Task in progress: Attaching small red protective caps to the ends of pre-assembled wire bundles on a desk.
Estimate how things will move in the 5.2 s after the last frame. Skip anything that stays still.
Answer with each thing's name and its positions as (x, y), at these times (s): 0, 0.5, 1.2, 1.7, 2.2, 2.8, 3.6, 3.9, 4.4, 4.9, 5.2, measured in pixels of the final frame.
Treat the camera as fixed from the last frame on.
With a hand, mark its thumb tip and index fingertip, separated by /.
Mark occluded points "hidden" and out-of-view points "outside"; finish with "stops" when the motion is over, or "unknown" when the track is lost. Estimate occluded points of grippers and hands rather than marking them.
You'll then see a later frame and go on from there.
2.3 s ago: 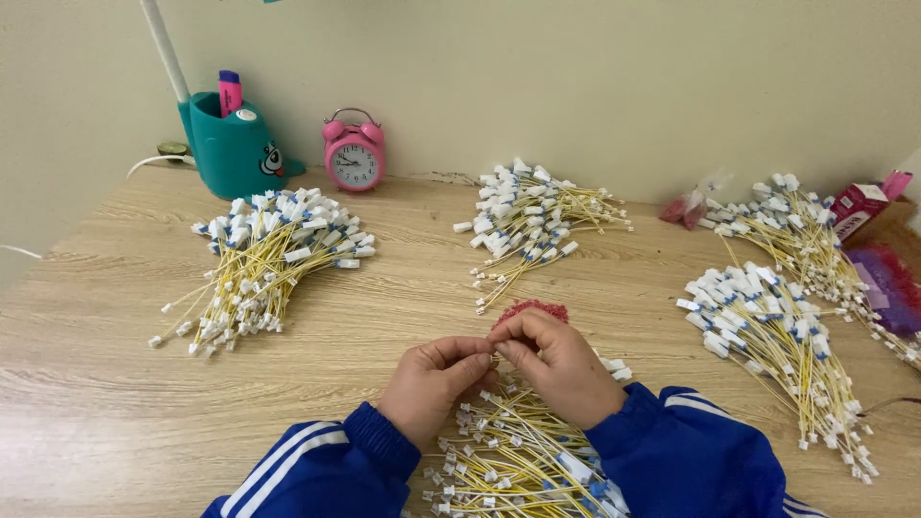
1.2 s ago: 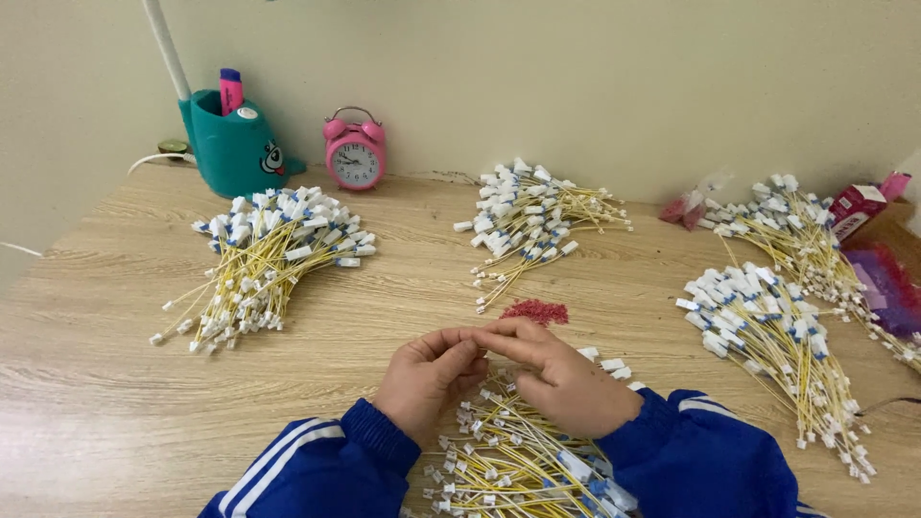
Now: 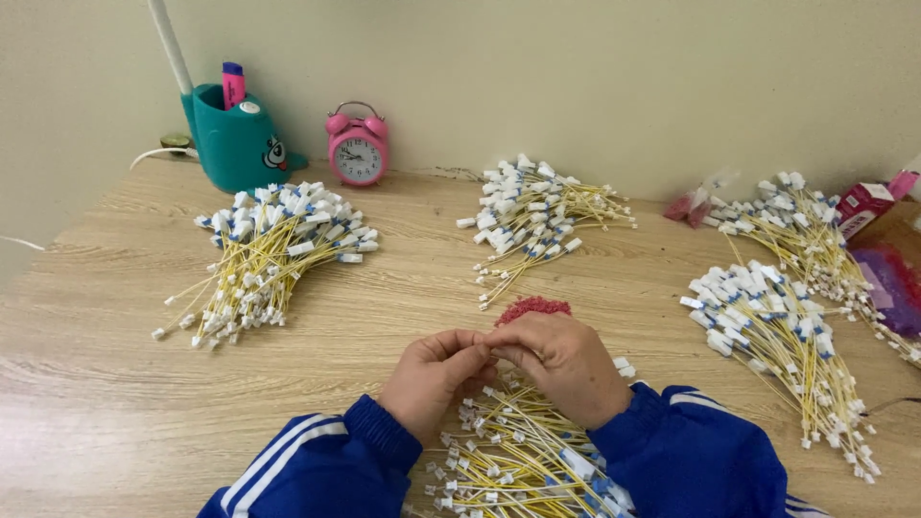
yellow wire with white connectors: (501, 361) (504, 361) (501, 360) (500, 360) (500, 364) (500, 358) (500, 364) (502, 363) (502, 363) (513, 275) (507, 271)
left hand: (487, 349)/(491, 347) (489, 348)/(496, 344) (489, 349)/(498, 350) (486, 344)/(494, 350) (486, 348)/(493, 350) (485, 345)/(485, 335) (484, 354)/(482, 334) (485, 357)/(480, 332) (491, 360)/(486, 333) (502, 362)/(506, 358) (506, 368)/(506, 356)
right hand: (495, 347)/(484, 341) (495, 346)/(500, 340) (497, 346)/(493, 340) (499, 347)/(486, 340) (497, 350)/(485, 344) (499, 349)/(494, 342) (494, 359)/(490, 355) (506, 357)/(492, 353) (500, 363)/(499, 365) (536, 267)/(531, 270) (522, 261)/(523, 259)

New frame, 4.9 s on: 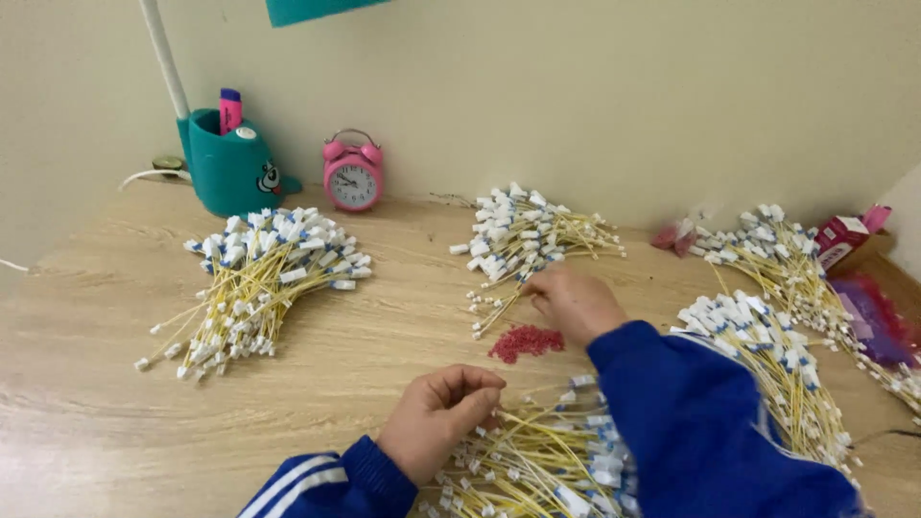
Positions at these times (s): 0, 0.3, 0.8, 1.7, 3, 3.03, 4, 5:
yellow wire with white connectors: hidden hidden (536, 388) (523, 383) (533, 389) (532, 388) (508, 388) (500, 386)
left hand: (496, 394)/(501, 389) (500, 400)/(500, 388) (473, 370)/(459, 342) (476, 378)/(480, 375) (477, 381)/(482, 378) (478, 381)/(482, 378) (489, 381)/(490, 378) (481, 374)/(480, 375)
right hand: (530, 295)/(525, 298) (515, 289)/(516, 286) (542, 320)/(542, 318) (563, 370)/(562, 383) (565, 364)/(567, 364) (562, 366)/(566, 364) (503, 367)/(500, 377) (498, 377)/(496, 377)

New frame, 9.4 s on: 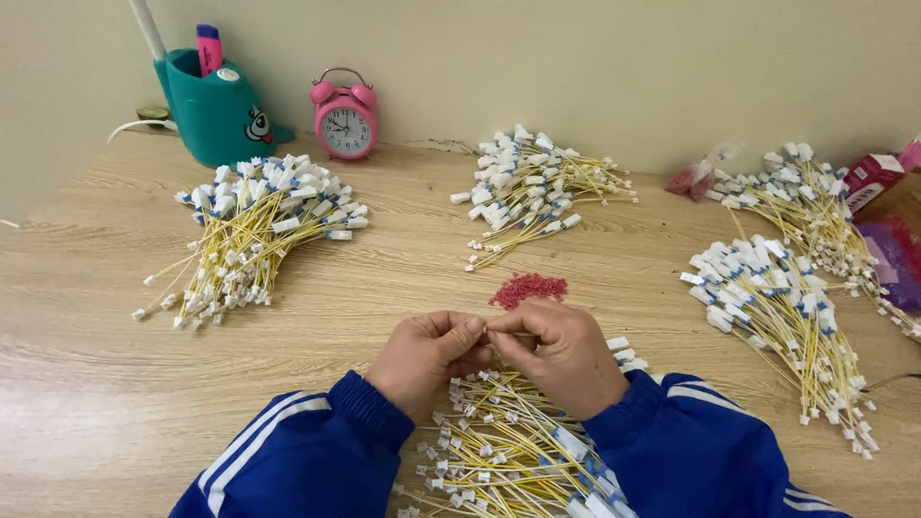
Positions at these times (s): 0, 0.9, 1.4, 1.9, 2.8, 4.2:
yellow wire with white connectors: (509, 246) (509, 246) (509, 246) (509, 246) (509, 248) (469, 165)
yellow wire with white connectors: (499, 344) (506, 330) (537, 327) (533, 329) stops
left hand: (482, 322)/(486, 333) (499, 314)/(499, 325) (493, 351)/(499, 342) (482, 332)/(491, 326) (468, 282)/(454, 266) (423, 187)/(435, 186)
right hand: (495, 335)/(486, 327) (513, 321)/(511, 322) (557, 274)/(551, 274) (546, 294)/(553, 293) (556, 267)/(553, 276) (549, 269)/(548, 269)

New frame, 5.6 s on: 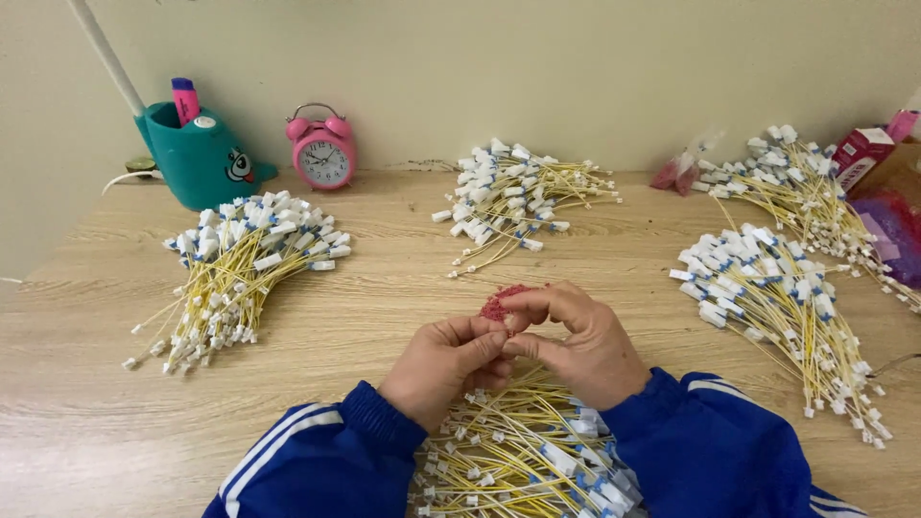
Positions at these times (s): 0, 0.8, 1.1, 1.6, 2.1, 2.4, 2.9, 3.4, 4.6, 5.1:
yellow wire with white connectors: hidden hidden hidden hidden hidden hidden hidden hidden (524, 256) (520, 307)
left hand: (502, 338)/(505, 337) (503, 340)/(499, 350) (498, 335)/(498, 343) (494, 329)/(494, 322) (494, 328)/(492, 312) (492, 330)/(493, 312) (494, 331)/(492, 307) (499, 347)/(494, 318) (443, 294)/(440, 275) (445, 299)/(447, 277)
right hand: (504, 343)/(505, 308) (503, 353)/(499, 316) (510, 342)/(497, 331) (511, 336)/(506, 331) (508, 334)/(501, 335) (507, 336)/(501, 333) (512, 342)/(505, 334) (544, 335)/(539, 346) (565, 268)/(554, 269) (583, 304)/(570, 301)

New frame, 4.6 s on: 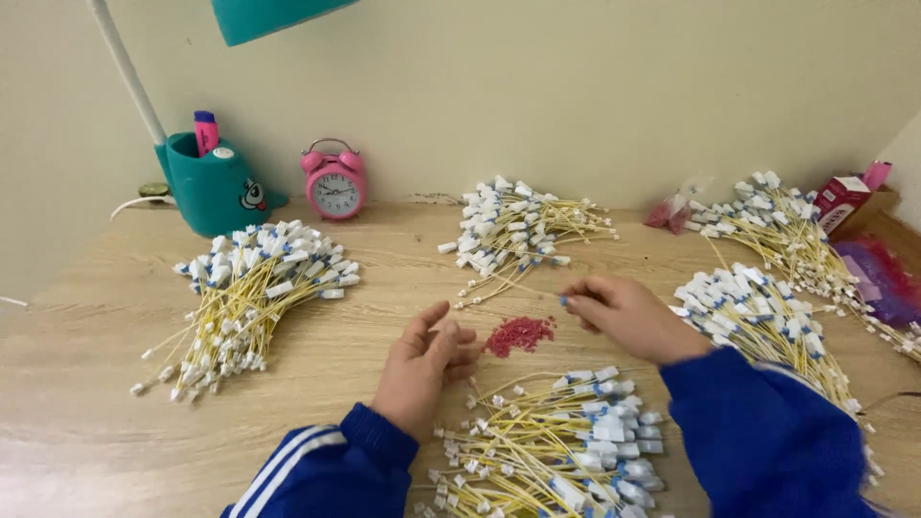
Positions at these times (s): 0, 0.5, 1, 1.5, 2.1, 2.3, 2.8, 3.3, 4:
yellow wire with white connectors: (530, 289) (527, 339) (532, 336) (539, 341) (532, 355) (533, 357) (533, 356) (514, 369) (506, 364)
left hand: (452, 325)/(448, 306) (454, 330)/(454, 308) (464, 339)/(470, 327) (478, 354)/(483, 341) (486, 357)/(488, 353) (486, 357)/(488, 352) (487, 355)/(491, 352) (493, 354)/(498, 350) (485, 350)/(484, 359)
right hand: (570, 302)/(558, 302) (588, 338)/(575, 334) (593, 334)/(583, 328) (592, 354)/(584, 337) (550, 321)/(562, 327) (551, 321)/(561, 327) (547, 315)/(549, 327) (503, 343)/(510, 357) (500, 341)/(496, 353)

